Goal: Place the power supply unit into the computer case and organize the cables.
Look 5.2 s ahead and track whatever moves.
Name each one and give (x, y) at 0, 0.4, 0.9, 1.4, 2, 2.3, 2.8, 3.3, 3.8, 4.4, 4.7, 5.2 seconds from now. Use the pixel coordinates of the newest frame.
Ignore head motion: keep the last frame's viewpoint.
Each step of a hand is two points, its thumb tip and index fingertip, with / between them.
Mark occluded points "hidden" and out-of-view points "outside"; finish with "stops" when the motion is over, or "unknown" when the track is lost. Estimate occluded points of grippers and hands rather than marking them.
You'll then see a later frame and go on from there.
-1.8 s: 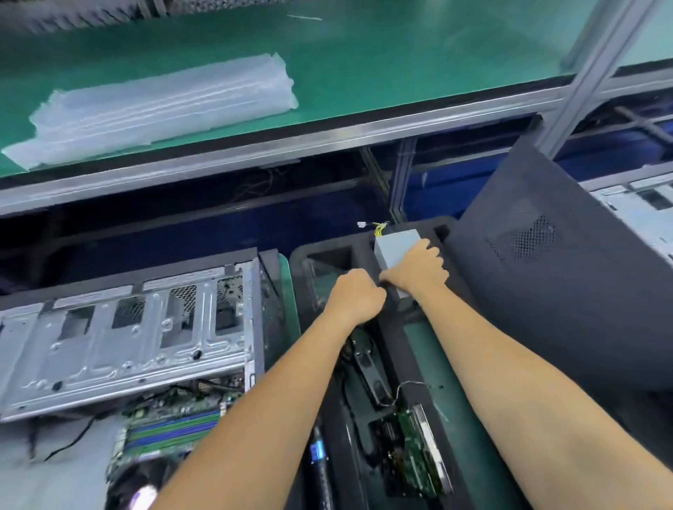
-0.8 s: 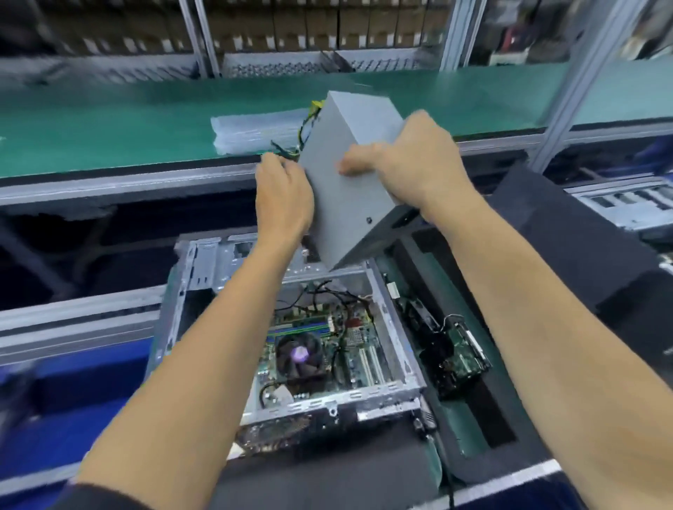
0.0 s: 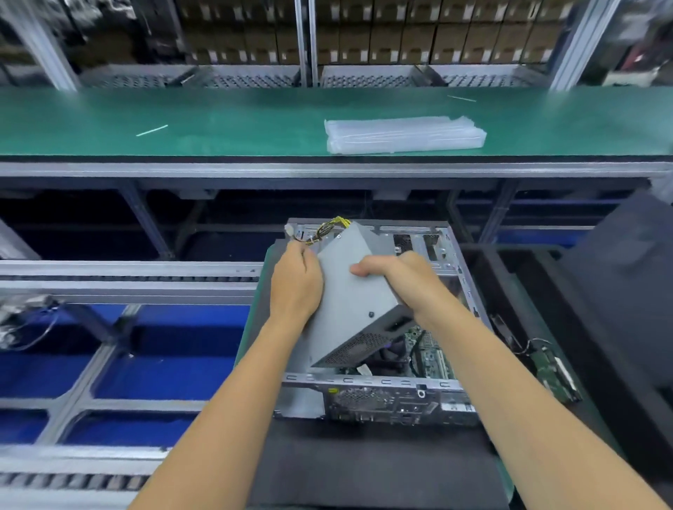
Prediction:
grey power supply unit: (352, 300) (345, 281) (315, 301) (319, 327) (321, 327) (322, 333) (321, 351) (320, 350) (320, 353) (321, 350) (321, 354) (323, 356)
left hand: (306, 250)/(312, 260) (306, 222)/(327, 243) (337, 239)/(306, 245) (356, 282)/(320, 273) (350, 283)/(314, 281) (350, 286)/(317, 286) (337, 294)/(329, 298) (342, 291)/(334, 300) (340, 286)/(332, 296) (337, 284)/(329, 295) (336, 288)/(334, 278) (339, 296)/(330, 302)
right hand: (352, 269)/(363, 275) (374, 262)/(365, 264) (351, 288)/(350, 269) (355, 306)/(339, 310) (348, 307)/(330, 301) (347, 311)/(330, 305) (346, 320)/(332, 329) (353, 314)/(344, 317) (349, 312)/(344, 316) (349, 297)/(340, 306) (281, 258)/(288, 233) (339, 266)/(318, 265)

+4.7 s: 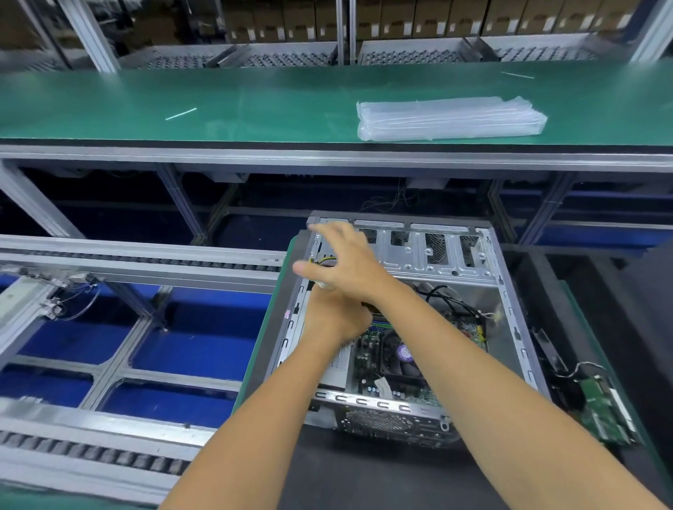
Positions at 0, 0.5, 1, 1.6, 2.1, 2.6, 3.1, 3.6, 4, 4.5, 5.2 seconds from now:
grey power supply unit: (336, 363) (337, 368) (337, 367) (339, 362) (336, 361) (338, 356) (336, 355) (338, 352) (337, 351) (326, 353) (323, 361)
left hand: (357, 293)/(356, 281) (359, 303)/(349, 308) (358, 301)/(349, 310) (359, 303)/(348, 309) (360, 304)/(350, 312) (355, 299)/(350, 308) (363, 302)/(358, 309) (362, 295)/(356, 304) (358, 290)/(358, 291) (353, 290)/(344, 291) (353, 285)/(341, 303)
right hand: (296, 261)/(307, 232) (361, 270)/(339, 268) (359, 285)/(349, 277) (399, 295)/(399, 292) (404, 306)/(401, 302) (366, 311)/(360, 297) (343, 333)/(344, 310) (345, 324)/(344, 305) (349, 327)/(341, 307) (335, 333)/(329, 310) (331, 334)/(326, 324)

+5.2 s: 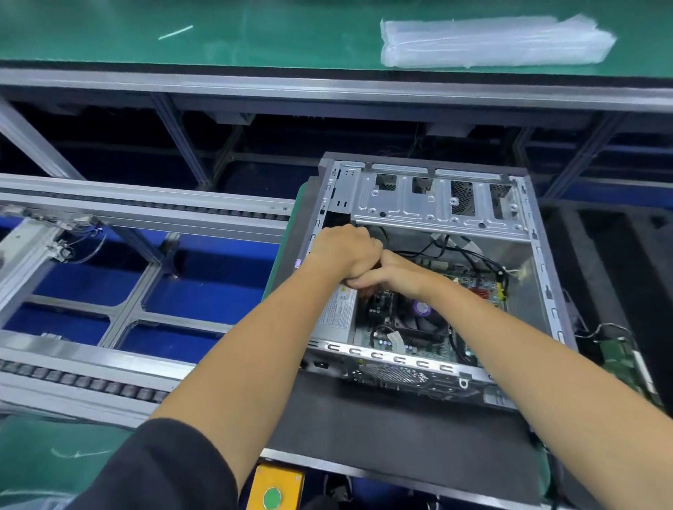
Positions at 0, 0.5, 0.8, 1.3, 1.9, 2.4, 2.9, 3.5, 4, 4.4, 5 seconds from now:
grey power supply unit: (336, 312) (335, 312) (334, 306) (333, 310) (333, 310) (333, 310) (333, 310) (333, 310) (333, 310) (321, 320) (321, 321)
left hand: (370, 234)/(356, 253) (371, 241)/(356, 262) (374, 260)/(362, 271) (367, 272)/(360, 266) (357, 294)/(345, 297) (352, 284)/(342, 281) (348, 291)/(356, 296) (369, 289)/(355, 288) (359, 287)/(353, 277) (348, 231)/(338, 248) (277, 327)/(293, 321)
right hand: (345, 285)/(339, 274) (352, 288)/(346, 279) (378, 286)/(372, 285) (380, 289)/(377, 278) (380, 299)/(376, 286) (380, 301)/(378, 293) (380, 301)/(380, 294) (379, 303)/(375, 286) (382, 301)/(374, 283) (347, 258)/(339, 264) (314, 273)/(333, 278)

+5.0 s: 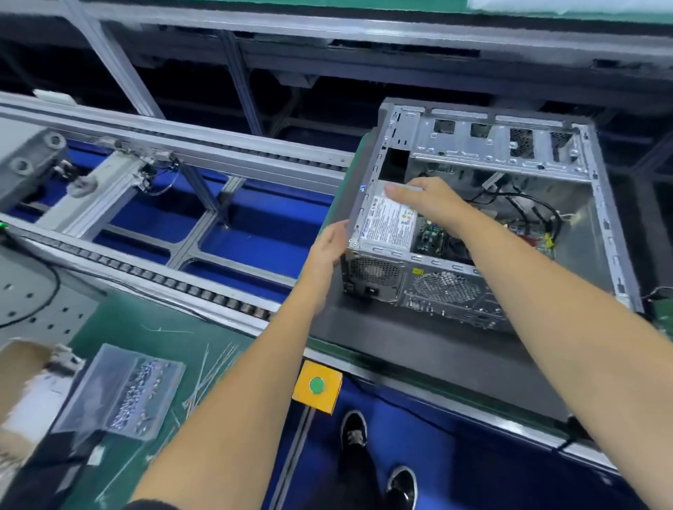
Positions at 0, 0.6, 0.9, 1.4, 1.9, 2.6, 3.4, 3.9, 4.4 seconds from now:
left hand: (349, 225)/(360, 227) (358, 271)/(351, 239) (349, 285)/(357, 250) (335, 279)/(352, 258) (337, 282)/(355, 261) (345, 286)/(358, 269) (352, 284)/(357, 261) stops
right hand: (385, 185)/(397, 200) (390, 174)/(397, 183) (396, 178)/(403, 179) (395, 180)/(397, 182) (398, 168)/(398, 189) (387, 175)/(389, 198) (388, 162)/(384, 197) (382, 198)/(382, 211) (379, 200)/(382, 211)

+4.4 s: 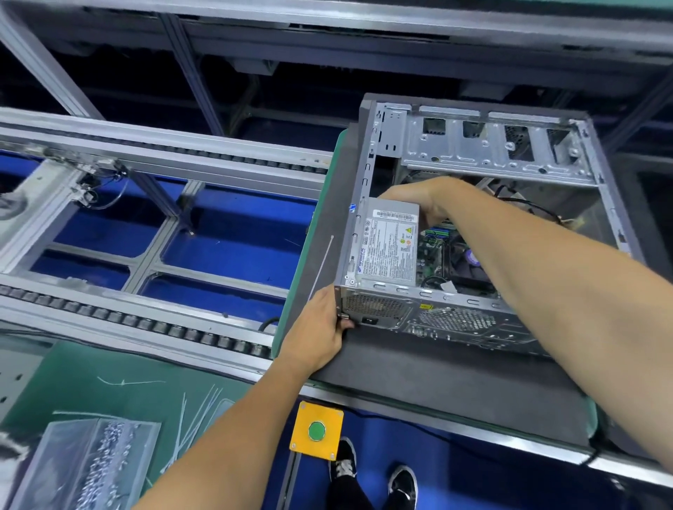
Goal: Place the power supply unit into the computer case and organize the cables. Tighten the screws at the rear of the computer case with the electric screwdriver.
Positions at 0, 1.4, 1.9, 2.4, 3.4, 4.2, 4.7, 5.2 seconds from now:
grey power supply unit: (387, 246) (374, 226) (374, 229) (362, 235) stops
black electric screwdriver: hidden hidden hidden outside (644, 295) outside outside outside
left hand: (344, 315)/(352, 286) (332, 296)/(338, 288) (307, 241)/(322, 240) (649, 159)/(629, 198) (658, 210)/(635, 224) (632, 252)/(615, 254) (612, 376)/(597, 348) (607, 349)/(600, 345)
right hand: (370, 217)/(375, 231) (385, 198)/(384, 198) (384, 193)/(397, 191) (662, 167)/(653, 188) (651, 252)/(651, 258) outside outside outside

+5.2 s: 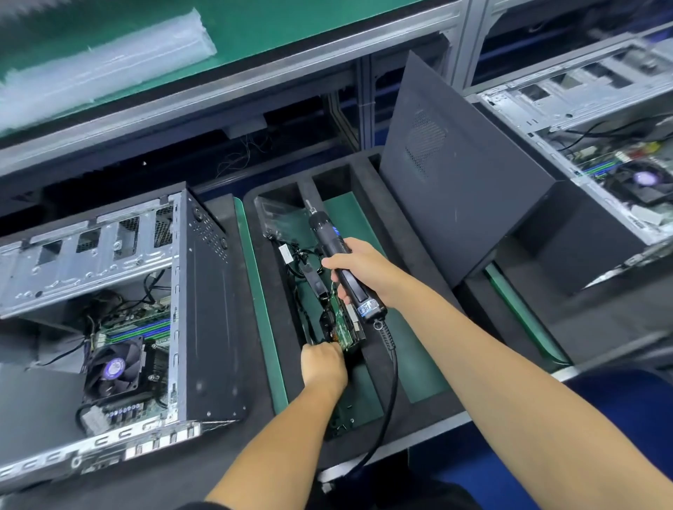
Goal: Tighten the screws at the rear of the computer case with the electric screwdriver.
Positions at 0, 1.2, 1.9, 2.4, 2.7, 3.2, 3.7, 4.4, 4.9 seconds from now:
black electric screwdriver: (344, 263) (263, 274) (97, 374) outside outside outside outside outside outside
left hand: (327, 356)/(331, 349) (202, 200)/(204, 203) (39, 254)/(42, 264) outside outside outside outside outside outside
right hand: (322, 261)/(330, 258) (236, 295)/(243, 268) (61, 405)/(99, 320) outside outside outside outside outside outside

